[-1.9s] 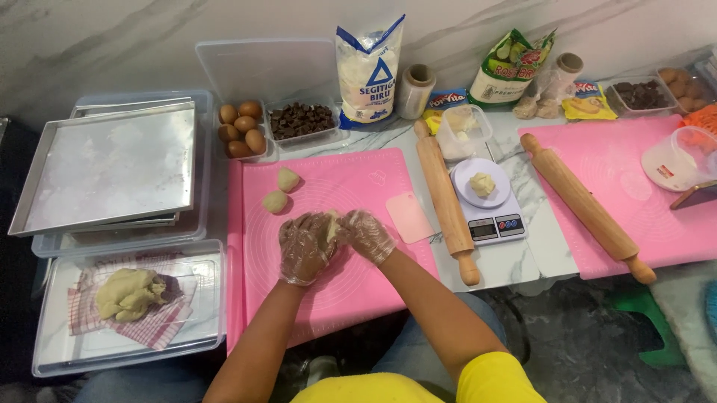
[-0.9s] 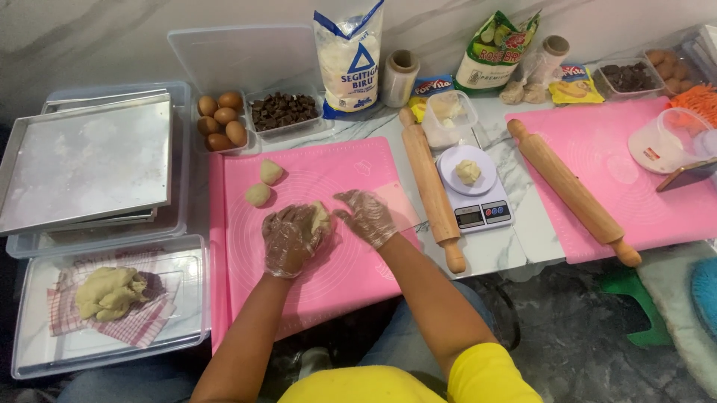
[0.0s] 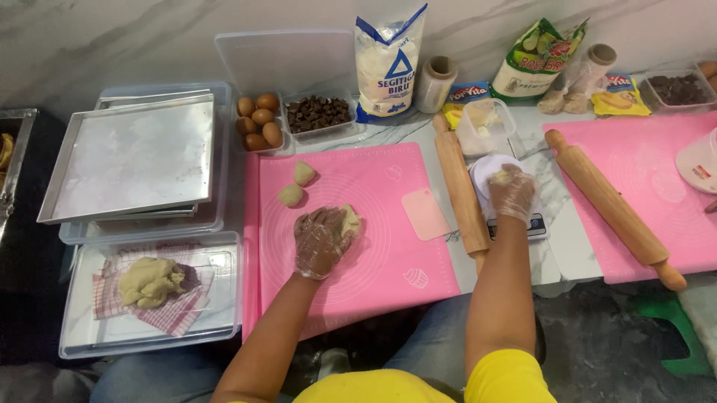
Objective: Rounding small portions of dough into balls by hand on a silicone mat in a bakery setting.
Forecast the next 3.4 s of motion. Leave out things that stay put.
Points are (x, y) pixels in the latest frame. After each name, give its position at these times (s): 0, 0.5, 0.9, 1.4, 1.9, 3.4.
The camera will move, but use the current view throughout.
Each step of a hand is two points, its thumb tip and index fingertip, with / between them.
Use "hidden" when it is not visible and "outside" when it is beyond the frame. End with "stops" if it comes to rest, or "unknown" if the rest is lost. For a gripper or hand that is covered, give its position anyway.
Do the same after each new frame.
small dough ball: (502, 177) (492, 170) (462, 185) (381, 204) (381, 215) (399, 219)
right hand: (491, 175)/(503, 164) (505, 155)/(500, 151) (491, 148)/(470, 176) (361, 207)/(367, 187) (376, 189)/(375, 203) (377, 218)/(399, 194)

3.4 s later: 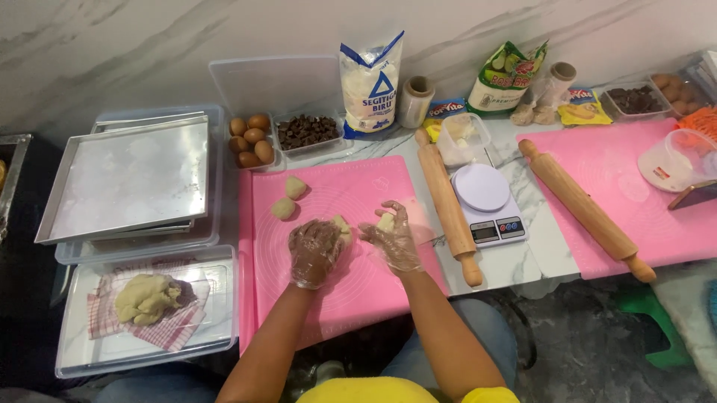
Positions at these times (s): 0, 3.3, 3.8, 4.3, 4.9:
small dough ball: (385, 223) hidden (313, 236) (327, 190) (333, 187)
left hand: (340, 240)/(336, 229) (347, 261)/(354, 230) (320, 223)/(314, 214) (352, 188)/(339, 173) (347, 215)/(331, 189)
right hand: (365, 225)/(385, 202) (366, 258)/(363, 240) (438, 199)/(417, 191) (436, 193)/(418, 191) (432, 191)/(418, 196)

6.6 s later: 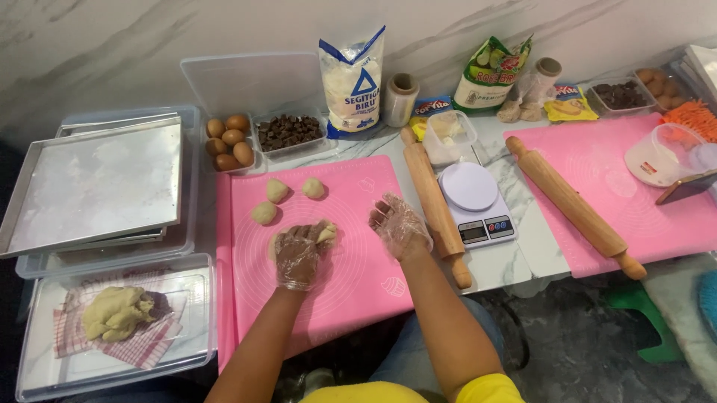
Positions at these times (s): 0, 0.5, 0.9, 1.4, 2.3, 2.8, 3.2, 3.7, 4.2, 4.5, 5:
flattened dough slab: (313, 236) (319, 237) (322, 239) (318, 239) (309, 246) (307, 252) (300, 253) (291, 255) (285, 249) stops
small dough ball: hidden hidden hidden hidden (322, 244) (323, 247) (323, 253) (328, 251) (366, 213) (343, 229) (315, 264)
left hand: (331, 242)/(325, 222) (324, 243)/(327, 225) (335, 241)/(334, 234) (326, 250)/(321, 226) (321, 262)/(316, 231) (326, 256)/(315, 244) (325, 254)/(316, 240) (322, 248)/(319, 242) (312, 239)/(308, 217) (328, 223)/(340, 203) (295, 235)/(317, 237)
right hand: (389, 196)/(385, 198) (392, 197)/(386, 197) (387, 199)/(382, 199) (321, 243)/(318, 224) (314, 255)/(315, 234) (317, 250)/(318, 238) (319, 252)/(314, 242) (335, 277)/(330, 264) (359, 219)/(367, 199) (327, 228)/(330, 210) (289, 268)/(292, 247)

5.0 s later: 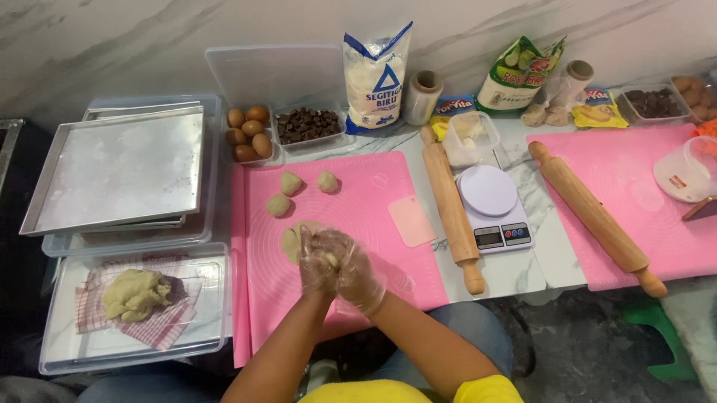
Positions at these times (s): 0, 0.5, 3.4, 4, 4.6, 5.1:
small dough ball: (328, 259) (333, 269) (330, 253) (362, 257) (342, 270) (345, 255)
left hand: (309, 227)/(331, 231) (303, 239)/(315, 226) (312, 226)/(317, 217) (327, 248)/(347, 221) (326, 255)/(321, 218) (328, 244)/(313, 217)
right hand: (303, 262)/(306, 241) (314, 262)/(313, 241) (332, 252)/(331, 232) (357, 247)/(349, 255) (348, 247)/(348, 230) (347, 251)/(341, 238)

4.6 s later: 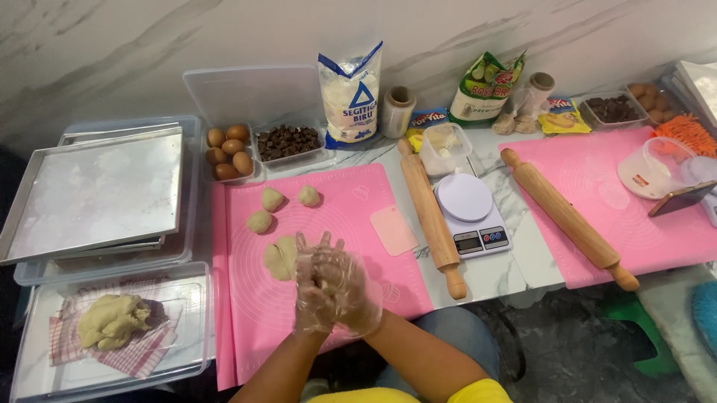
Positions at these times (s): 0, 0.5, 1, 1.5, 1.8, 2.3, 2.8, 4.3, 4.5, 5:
small dough ball: (324, 282) (327, 266) (322, 282) (338, 253) (317, 250) (343, 271) (314, 260) (489, 200) (474, 198) (476, 201)
left hand: (307, 268)/(302, 232) (309, 257)/(295, 232) (292, 254)/(301, 230) (283, 253)/(280, 227) (303, 247)/(306, 226) (316, 264)/(324, 238) (306, 244)/(304, 233) (347, 269)/(349, 260) (342, 261)/(351, 262) (334, 264)/(348, 265)
right hand: (327, 258)/(326, 241) (327, 262)/(321, 249) (318, 260)/(306, 233) (354, 241)/(335, 240) (308, 256)/(311, 227) (337, 261)/(331, 267) (371, 213)/(368, 198) (475, 200)/(501, 184) (462, 199)/(482, 184) (562, 223)/(579, 201)

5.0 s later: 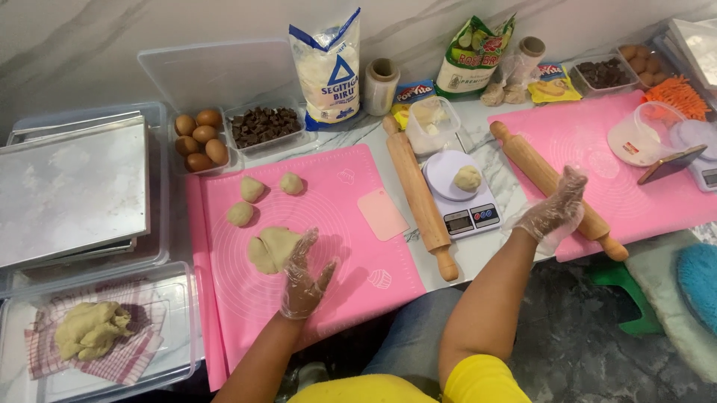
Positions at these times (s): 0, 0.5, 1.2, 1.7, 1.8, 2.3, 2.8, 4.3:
small dough ball: (467, 178) (467, 178) (464, 165) (338, 242) (335, 245) (340, 244) (340, 246) (331, 248)
pink plastic dough scraper: (382, 214) (382, 214) (382, 214) (382, 214) (382, 214) (374, 209) (365, 215) (331, 221)
left hand: (322, 254)/(336, 256) (317, 253)/(335, 252) (333, 256)/(322, 239) (359, 246)/(334, 226) (356, 247)/(335, 225) (342, 254)/(335, 234) (341, 253)/(335, 234) (327, 241)/(322, 244)
right hand: (553, 195)/(570, 172) (551, 176)/(553, 162) (451, 170)/(466, 151) (334, 247)/(326, 229) (335, 253)/(326, 228) (369, 230)/(366, 195) (364, 240)/(363, 184) (330, 228)/(335, 208)

